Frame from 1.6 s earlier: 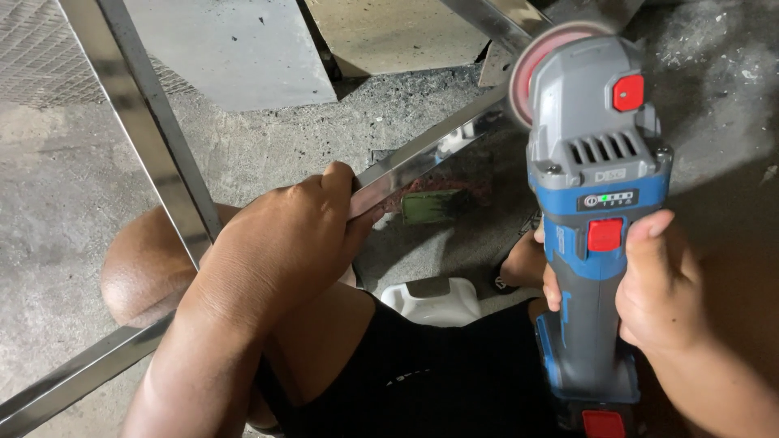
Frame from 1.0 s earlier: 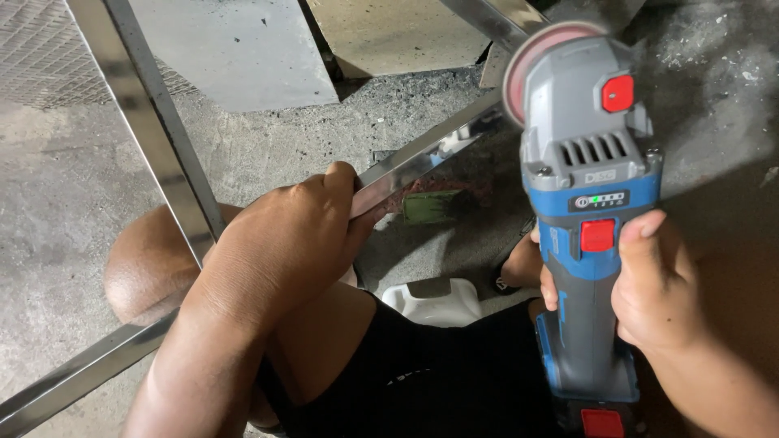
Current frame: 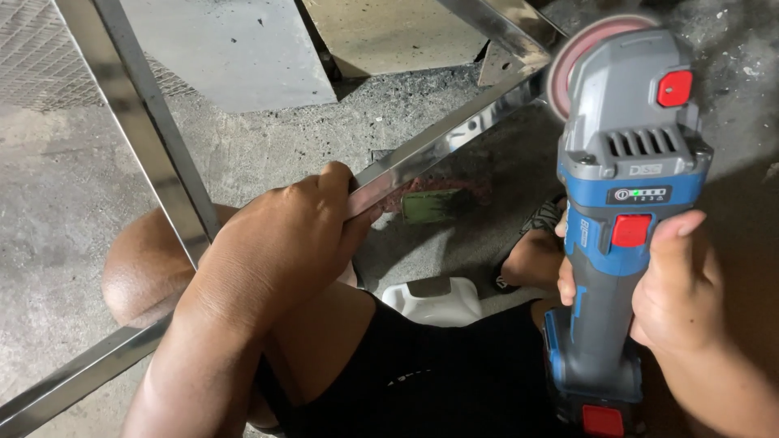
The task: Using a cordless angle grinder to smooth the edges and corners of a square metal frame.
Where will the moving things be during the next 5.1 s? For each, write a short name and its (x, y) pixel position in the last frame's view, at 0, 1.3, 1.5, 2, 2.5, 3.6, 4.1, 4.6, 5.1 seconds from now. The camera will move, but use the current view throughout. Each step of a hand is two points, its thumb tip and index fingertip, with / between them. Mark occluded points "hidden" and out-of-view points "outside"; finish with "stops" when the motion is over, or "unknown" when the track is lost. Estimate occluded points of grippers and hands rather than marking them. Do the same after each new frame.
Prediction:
blue and gray cordless angle grinder: (623, 215) (595, 228) (601, 222) (598, 229) (687, 203) (618, 229) (622, 216) (631, 204) (633, 198)
left hand: (366, 215)/(327, 211) (366, 215)/(328, 209) (369, 214)/(326, 211) (362, 216)/(326, 211) (369, 214)/(325, 211) (372, 215)/(326, 212) (367, 214)/(326, 209) (372, 214)/(325, 213) (383, 211)/(325, 212)
right hand: (698, 216)/(573, 219) (650, 218)/(560, 264) (664, 220)/(548, 239) (653, 220)/(570, 279) outside/(621, 189) (669, 224)/(579, 243) (676, 210)/(582, 219) (685, 199)/(592, 207) (686, 189)/(589, 207)

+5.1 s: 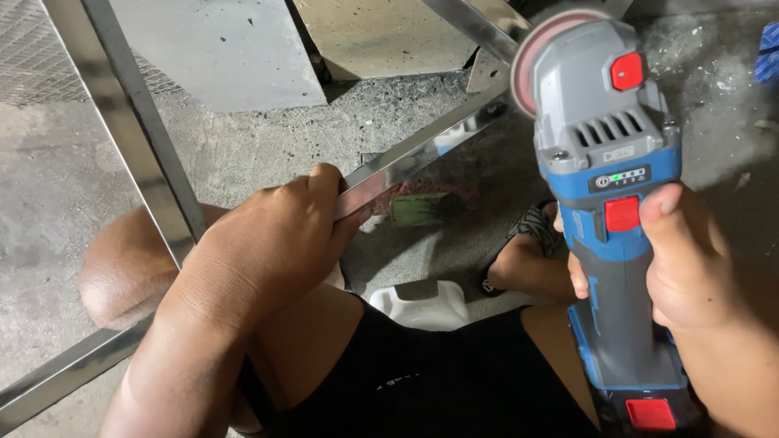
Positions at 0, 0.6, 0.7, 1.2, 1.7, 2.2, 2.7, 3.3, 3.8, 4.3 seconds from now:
blue and gray cordless angle grinder: (613, 200) (614, 197) (617, 198) (613, 204) (603, 218) (619, 210) (628, 203) (614, 202) (608, 194) (569, 220)
left hand: (371, 211)/(312, 211) (357, 217)/(313, 212) (354, 216)/(313, 211) (359, 217)/(312, 212) (356, 217)/(314, 208) (355, 217)/(313, 211) (357, 217)/(315, 205) (357, 217)/(315, 209) (361, 214)/(316, 208) (364, 211)/(316, 207)
right hand: (662, 191)/(572, 209) (665, 191)/(576, 209) (665, 193)/(580, 208) (666, 199)/(573, 218) (655, 211)/(566, 233) (672, 207)/(578, 225) (677, 200)/(590, 208) (667, 194)/(574, 209) (658, 189)/(571, 205) (619, 209)/(528, 243)

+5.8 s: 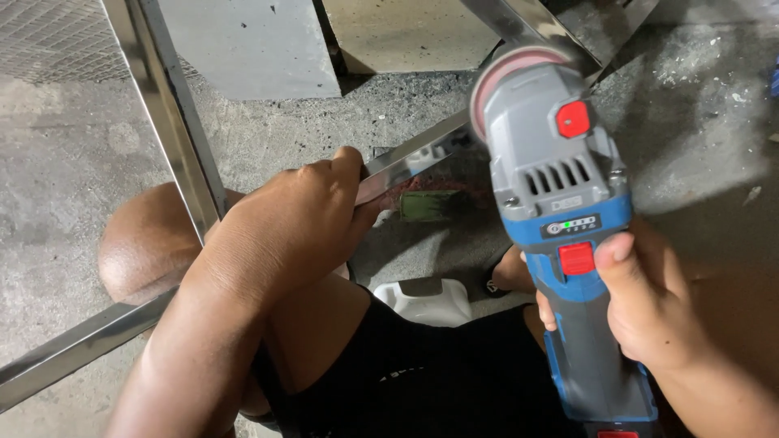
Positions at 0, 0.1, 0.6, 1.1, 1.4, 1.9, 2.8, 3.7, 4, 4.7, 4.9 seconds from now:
blue and gray cordless angle grinder: (570, 242) (579, 237) (570, 247) (565, 252) (589, 230) (563, 253) (684, 287) (660, 224) (635, 229) (607, 212) (607, 210)
right hand: (613, 243)/(523, 246) (621, 237)/(535, 250) (613, 247)/(526, 251) (607, 253)/(539, 260) (637, 226)/(553, 248) (605, 255)/(536, 245) (764, 325)/(618, 251) (739, 228)/(588, 273) (693, 231)/(571, 258) (661, 214)/(552, 259) (660, 214)/(553, 253)

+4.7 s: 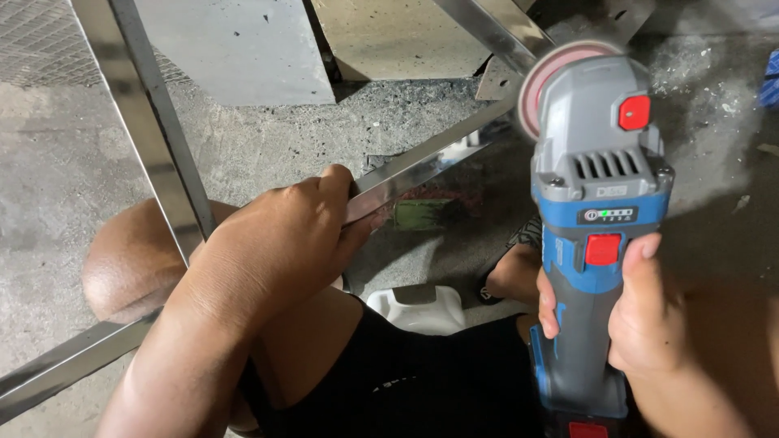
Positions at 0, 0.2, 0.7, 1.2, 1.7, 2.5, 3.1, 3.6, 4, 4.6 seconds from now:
blue and gray cordless angle grinder: (599, 232) (599, 231) (606, 223) (600, 225) (583, 247) (564, 263) (564, 265) (582, 254) (575, 258) (620, 218)
right hand: (652, 238)/(545, 277) (651, 238)/(546, 270) (659, 231)/(552, 251) (656, 232)/(550, 269) (636, 250)/(529, 262) (614, 263)/(513, 280) (616, 265)/(512, 278) (633, 259)/(532, 279) (628, 260)/(519, 282) (679, 229)/(562, 246)

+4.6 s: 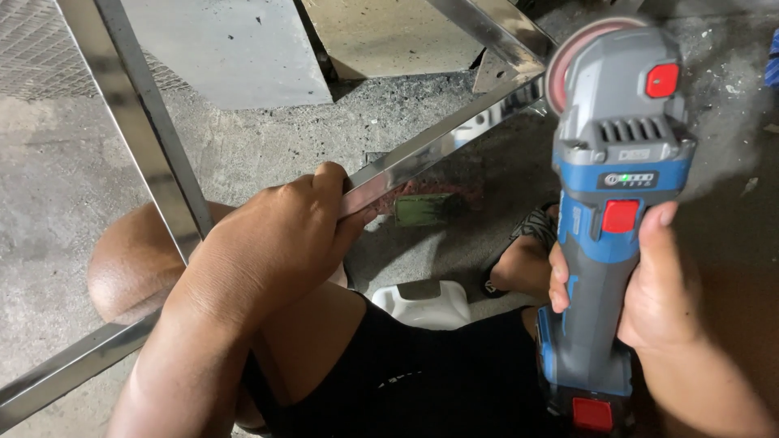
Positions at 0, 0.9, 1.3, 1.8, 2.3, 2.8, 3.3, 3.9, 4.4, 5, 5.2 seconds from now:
blue and gray cordless angle grinder: (615, 202) (587, 220) (589, 218) (661, 183) (617, 199) (611, 198) (597, 207) (585, 216) (602, 205) (617, 197) (617, 197)
right hand: (672, 209)/(559, 233) (638, 220)/(537, 243) (641, 218)/(539, 241) (725, 197)/(600, 200) (672, 207)/(562, 229) (665, 201)/(555, 224) (650, 206)/(548, 233) (638, 212)/(539, 235) (655, 208)/(552, 236) (676, 198)/(558, 222) (672, 200)/(558, 223)

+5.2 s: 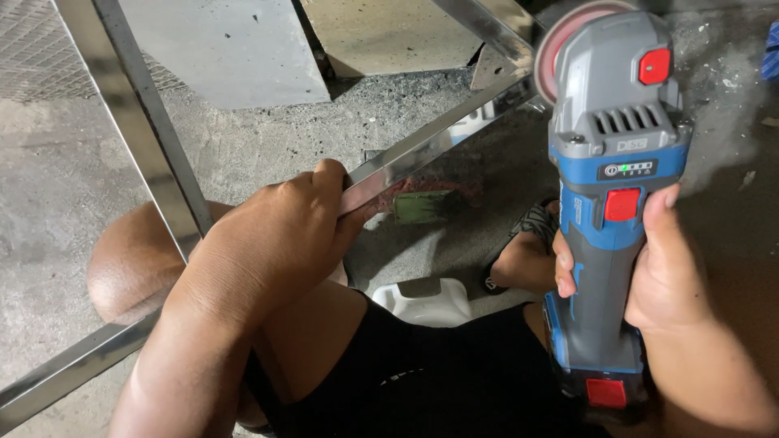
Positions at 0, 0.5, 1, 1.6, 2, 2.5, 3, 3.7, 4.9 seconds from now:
blue and gray cordless angle grinder: (617, 190) (609, 200) (594, 207) (589, 208) (591, 212) (592, 208) (661, 178) (624, 193) (592, 206)
right hand: (673, 191)/(558, 217) (663, 197)/(556, 224) (648, 203)/(544, 230) (641, 202)/(544, 228) (643, 208)/(545, 232) (643, 202)/(544, 228) (730, 189)/(593, 174) (682, 199)/(567, 219) (642, 207)/(545, 233)

